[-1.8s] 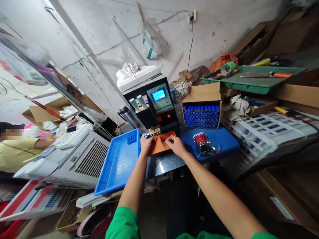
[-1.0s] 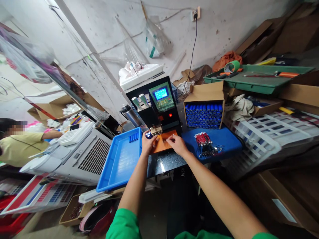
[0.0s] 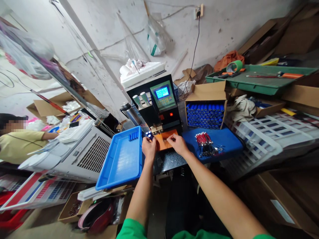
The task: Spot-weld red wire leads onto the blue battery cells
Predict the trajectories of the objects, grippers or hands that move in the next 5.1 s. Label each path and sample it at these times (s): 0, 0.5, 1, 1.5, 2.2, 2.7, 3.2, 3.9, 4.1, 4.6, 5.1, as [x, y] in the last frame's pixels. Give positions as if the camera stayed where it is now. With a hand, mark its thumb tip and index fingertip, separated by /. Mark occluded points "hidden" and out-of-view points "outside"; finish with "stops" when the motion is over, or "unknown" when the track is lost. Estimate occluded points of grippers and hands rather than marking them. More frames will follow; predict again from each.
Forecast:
blue battery cell: [151, 137] [158, 140] [160, 138] [160, 137] [160, 137] [160, 137] [160, 137] [162, 137] [162, 137] [162, 137] [164, 140]
red and black wire lead: [167, 139] [167, 139] [164, 134] [162, 133] [162, 133] [162, 133] [163, 134] [166, 134] [166, 134] [164, 139] [166, 137]
left hand: [154, 137]/[151, 140] [164, 138]/[163, 137] [164, 138]/[164, 136] [164, 138]/[163, 135] [163, 138]/[163, 135] [163, 138]/[163, 136] [163, 138]/[164, 136] [159, 144]/[161, 143] [163, 147]/[163, 148] [162, 142]/[163, 144] [165, 144]/[166, 135]
right hand: [168, 138]/[168, 140] [167, 137]/[168, 140] [164, 131]/[164, 133] [162, 132]/[163, 134] [162, 132]/[162, 134] [162, 133]/[163, 135] [163, 135]/[164, 135] [164, 135]/[167, 139] [164, 135]/[167, 138] [163, 140]/[164, 141] [166, 135]/[169, 138]

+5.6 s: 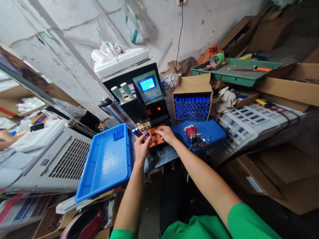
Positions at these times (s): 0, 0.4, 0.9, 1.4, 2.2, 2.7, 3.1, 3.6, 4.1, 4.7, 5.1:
blue battery cell: [148, 135] [147, 135] [147, 135] [147, 135] [147, 135] [148, 135] [148, 135] [148, 135] [147, 136] [159, 130] [176, 101]
red and black wire lead: [153, 133] [153, 132] [151, 131] [149, 131] [150, 131] [150, 131] [150, 131] [150, 130] [151, 132] [161, 128] hidden
left hand: [151, 136]/[150, 136] [152, 135]/[151, 134] [151, 136]/[151, 132] [150, 136]/[151, 132] [150, 136]/[151, 132] [150, 136]/[151, 132] [150, 136]/[151, 132] [151, 136]/[151, 132] [151, 134]/[152, 133] [161, 131]/[159, 125] [176, 103]/[178, 96]
right hand: [154, 130]/[158, 134] [154, 129]/[158, 133] [151, 129]/[153, 133] [149, 130]/[151, 133] [150, 131]/[152, 133] [150, 131]/[152, 133] [150, 131]/[152, 133] [150, 131]/[152, 132] [153, 133]/[153, 134] [219, 114]/[216, 116] [211, 121]/[208, 123]

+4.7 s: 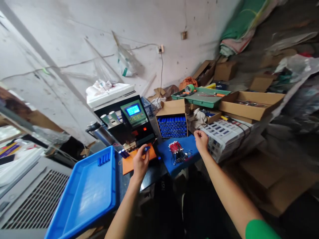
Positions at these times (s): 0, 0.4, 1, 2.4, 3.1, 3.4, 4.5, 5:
blue battery cell: [146, 150] [160, 123] hidden hidden hidden hidden hidden hidden
blue battery cell: [123, 154] [123, 154] [123, 154] [123, 154] [123, 154] [123, 154] [120, 162] [129, 162]
red and black wire lead: hidden hidden hidden [172, 149] [159, 157] [156, 161] [149, 166] [152, 162]
left hand: [149, 151]/[147, 145] [161, 124]/[162, 119] [160, 121]/[162, 114] [159, 165]/[163, 165] [155, 163]/[158, 160] [155, 165]/[158, 164] [126, 160]/[121, 157] [134, 160]/[133, 157]
right hand: [196, 131]/[195, 133] [192, 138]/[191, 139] [192, 139]/[190, 140] [169, 146]/[171, 148] [159, 147]/[161, 149] [155, 153]/[157, 154] [150, 164]/[153, 167] [153, 161]/[155, 163]

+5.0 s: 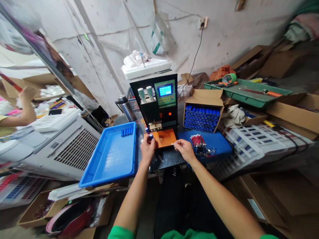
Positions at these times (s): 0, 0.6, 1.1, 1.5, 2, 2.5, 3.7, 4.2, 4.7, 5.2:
blue battery cell: [150, 139] [157, 135] [156, 135] [156, 135] [156, 135] [155, 136] [160, 134] [161, 140] [157, 136] [157, 135]
red and black wire lead: [172, 145] [161, 133] [160, 132] [159, 131] [160, 132] [160, 133] [161, 140] [163, 136] [163, 134] [163, 133]
left hand: [153, 138]/[153, 135] [160, 136]/[160, 131] [160, 135]/[159, 132] [160, 135]/[159, 132] [160, 135]/[159, 131] [159, 136]/[158, 131] [162, 142]/[162, 142] [163, 143]/[163, 134] [161, 136]/[161, 137] [161, 136]/[161, 135]
right hand: [174, 143]/[175, 146] [161, 130]/[161, 133] [159, 131]/[159, 133] [159, 132]/[159, 133] [160, 132]/[160, 132] [162, 134]/[163, 136] [161, 140]/[163, 140] [165, 134]/[166, 136] [164, 131]/[167, 135] [164, 130]/[166, 133]

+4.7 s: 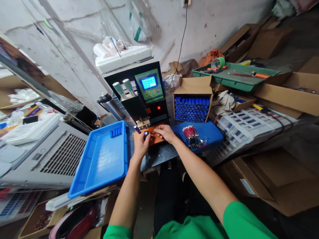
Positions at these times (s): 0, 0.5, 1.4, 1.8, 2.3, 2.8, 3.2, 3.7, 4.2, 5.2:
blue battery cell: [146, 135] [146, 134] [147, 134] [147, 134] [148, 134] [146, 135] [153, 135] [178, 101] hidden hidden
left hand: [150, 134]/[150, 135] [151, 135]/[151, 133] [151, 135]/[150, 132] [150, 135]/[151, 132] [151, 135]/[151, 133] [151, 134]/[149, 129] [156, 136]/[155, 132] [178, 104]/[181, 97] [179, 101]/[183, 93] [171, 145]/[173, 144]
right hand: [153, 129]/[157, 133] [152, 128]/[155, 131] [148, 129]/[150, 131] [149, 129]/[150, 131] [149, 129]/[150, 132] [155, 126]/[157, 130] [204, 113]/[205, 118] [203, 118]/[202, 123] [203, 118]/[202, 123] [185, 123]/[185, 124]

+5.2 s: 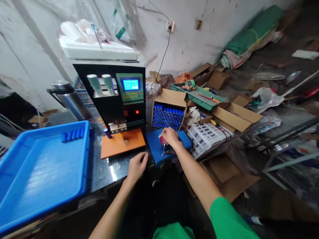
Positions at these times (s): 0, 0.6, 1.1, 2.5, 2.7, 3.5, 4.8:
red and black wire lead: hidden hidden hidden [161, 135] [162, 135] [160, 130] [140, 151]
left hand: [148, 155]/[149, 154] [147, 155]/[149, 155] [148, 155]/[149, 155] [147, 155]/[148, 154] [147, 155]/[149, 155] [152, 152]/[153, 149] [120, 147]/[120, 147]
right hand: [163, 133]/[162, 133] [164, 135]/[164, 138] [165, 135]/[165, 139] [161, 130]/[162, 130] [162, 130]/[162, 131] [161, 124]/[160, 126] [138, 145]/[140, 148]

